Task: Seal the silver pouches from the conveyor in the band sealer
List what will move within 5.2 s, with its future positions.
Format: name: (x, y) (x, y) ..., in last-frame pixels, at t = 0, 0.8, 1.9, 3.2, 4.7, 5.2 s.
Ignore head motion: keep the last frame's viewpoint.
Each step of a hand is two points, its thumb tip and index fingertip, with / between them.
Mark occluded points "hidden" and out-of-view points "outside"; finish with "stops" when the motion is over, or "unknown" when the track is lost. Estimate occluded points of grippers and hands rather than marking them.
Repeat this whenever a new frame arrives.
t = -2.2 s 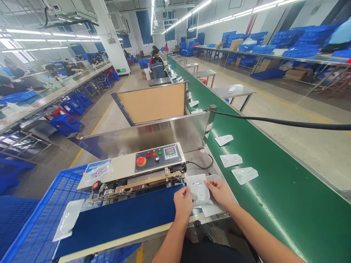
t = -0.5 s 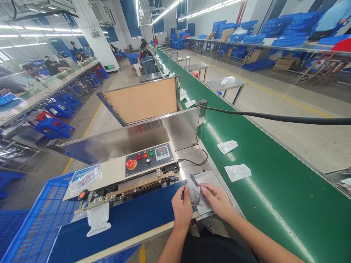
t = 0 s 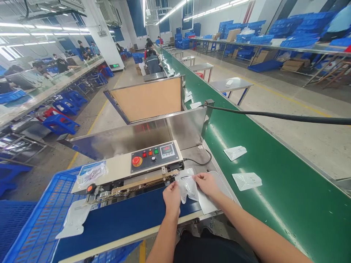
silver pouch: (187, 185) (146, 196) (75, 220) hidden hidden hidden
silver pouch: (247, 180) (256, 191) (190, 185) (123, 202) hidden hidden
silver pouch: (235, 152) (235, 152) (235, 152) hidden (163, 196) (132, 208)
silver pouch: hidden hidden (215, 128) (215, 128) (215, 128) (214, 138)
left hand: (179, 180)/(179, 181) (143, 202)/(142, 200) (183, 179)/(184, 181) (183, 187)/(181, 185) (152, 194)/(153, 193) unknown
right hand: (192, 175)/(195, 182) (261, 179)/(263, 184) (198, 176)/(199, 183) unknown

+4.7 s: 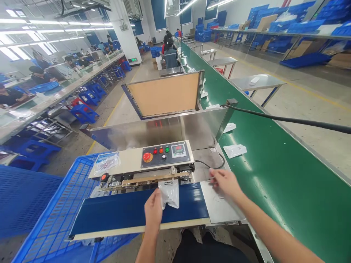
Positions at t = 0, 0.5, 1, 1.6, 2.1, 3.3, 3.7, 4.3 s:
silver pouch: (169, 194) (139, 200) (139, 200) (139, 200) hidden hidden hidden hidden
silver pouch: (235, 150) (232, 154) (230, 159) (202, 189) (170, 199) hidden hidden hidden

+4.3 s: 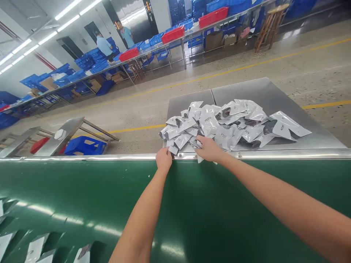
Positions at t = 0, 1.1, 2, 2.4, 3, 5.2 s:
silver pouch: (82, 255) (82, 255) (82, 255) (82, 255) (176, 247) hidden
bunch of silver pouches: (189, 142) (173, 148) outside outside outside outside
left hand: (168, 151)/(170, 146) (171, 145)/(168, 146) outside outside unknown
right hand: (196, 149)/(194, 145) (186, 149)/(183, 150) outside outside (160, 257)/(172, 248) unknown

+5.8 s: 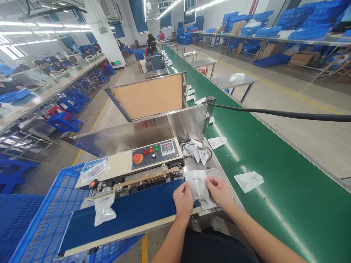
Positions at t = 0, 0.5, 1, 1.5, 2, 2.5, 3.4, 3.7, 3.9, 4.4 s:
silver pouch: (197, 186) (174, 188) (81, 208) (81, 208) (81, 208) (81, 208) hidden hidden hidden hidden
silver pouch: (248, 180) (248, 180) (257, 189) (207, 186) (186, 183) (165, 187) (81, 218) (81, 218) (81, 218) hidden
silver pouch: (217, 142) (217, 142) (217, 142) (217, 142) (217, 142) (226, 165) (201, 190) (190, 183) (179, 185) (150, 195)
left hand: (189, 181)/(193, 190) (169, 181)/(171, 182) (165, 195)/(165, 193) (197, 182)/(202, 183) (181, 178)/(186, 184) (154, 190)/(154, 188) (193, 182)/(197, 190) (183, 175)/(186, 182) (173, 177)/(176, 182) (165, 196)/(167, 192)
right hand: (204, 179)/(203, 184) (188, 173)/(189, 179) (259, 183)/(258, 187) (205, 184)/(203, 182) (197, 174)/(197, 177) (227, 159)/(230, 161) (203, 183)/(203, 186) (196, 174)/(200, 181) (186, 174)/(189, 180) (204, 153)/(207, 157)

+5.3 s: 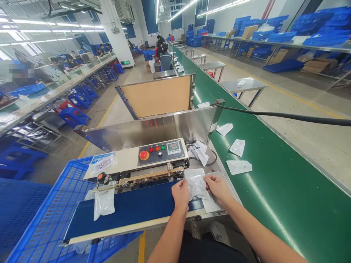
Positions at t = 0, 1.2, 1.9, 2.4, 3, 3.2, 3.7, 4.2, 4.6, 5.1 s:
silver pouch: (196, 183) (129, 197) (129, 197) hidden hidden hidden hidden hidden hidden hidden
silver pouch: (202, 156) (205, 180) (181, 184) (120, 199) (120, 199) (120, 199) (120, 199) hidden hidden hidden
silver pouch: (239, 167) (239, 167) (239, 167) (260, 196) (221, 184) (210, 184) (186, 184) (160, 188) (138, 193) (138, 193)
silver pouch: (237, 147) (237, 147) (237, 147) (237, 147) (237, 147) (237, 147) (237, 147) (236, 164) (236, 175) (202, 183)
left hand: (188, 177)/(190, 183) (198, 181)/(201, 182) (171, 180)/(171, 181) (171, 188)/(172, 186) (203, 182)/(206, 183) (197, 181)/(198, 189) (179, 176)/(180, 180) (147, 195)/(148, 194) (207, 189)/(206, 184) (191, 179)/(194, 186)
right hand: (202, 177)/(204, 181) (209, 182)/(206, 182) (192, 172)/(194, 176) (263, 192)/(262, 196) (212, 187)/(210, 187) (207, 181)/(208, 187) (189, 174)/(192, 178) unknown

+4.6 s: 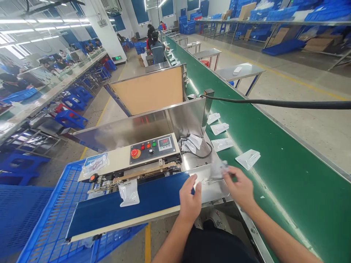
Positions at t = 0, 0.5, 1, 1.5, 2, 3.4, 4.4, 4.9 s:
silver pouch: (218, 170) (185, 180) (166, 183) (143, 187) (114, 199) hidden hidden hidden
silver pouch: (248, 159) (248, 159) (248, 159) (259, 178) (203, 180) (53, 224) stops
silver pouch: (222, 144) (222, 144) (222, 144) (222, 144) (222, 144) (244, 185) (191, 179) (168, 183)
left hand: (197, 183)/(198, 178) (183, 174)/(187, 181) (162, 178)/(165, 180) (146, 195)/(148, 194) (197, 179)/(202, 182) (159, 195)/(160, 192) (185, 173)/(188, 176) (160, 178)/(161, 178)
right hand: (225, 172)/(226, 171) (197, 173)/(203, 171) (184, 170)/(187, 170) (263, 174)/(267, 177) (208, 185)/(207, 184) (253, 172)/(253, 178) (200, 172)/(201, 177) (189, 169)/(189, 173)

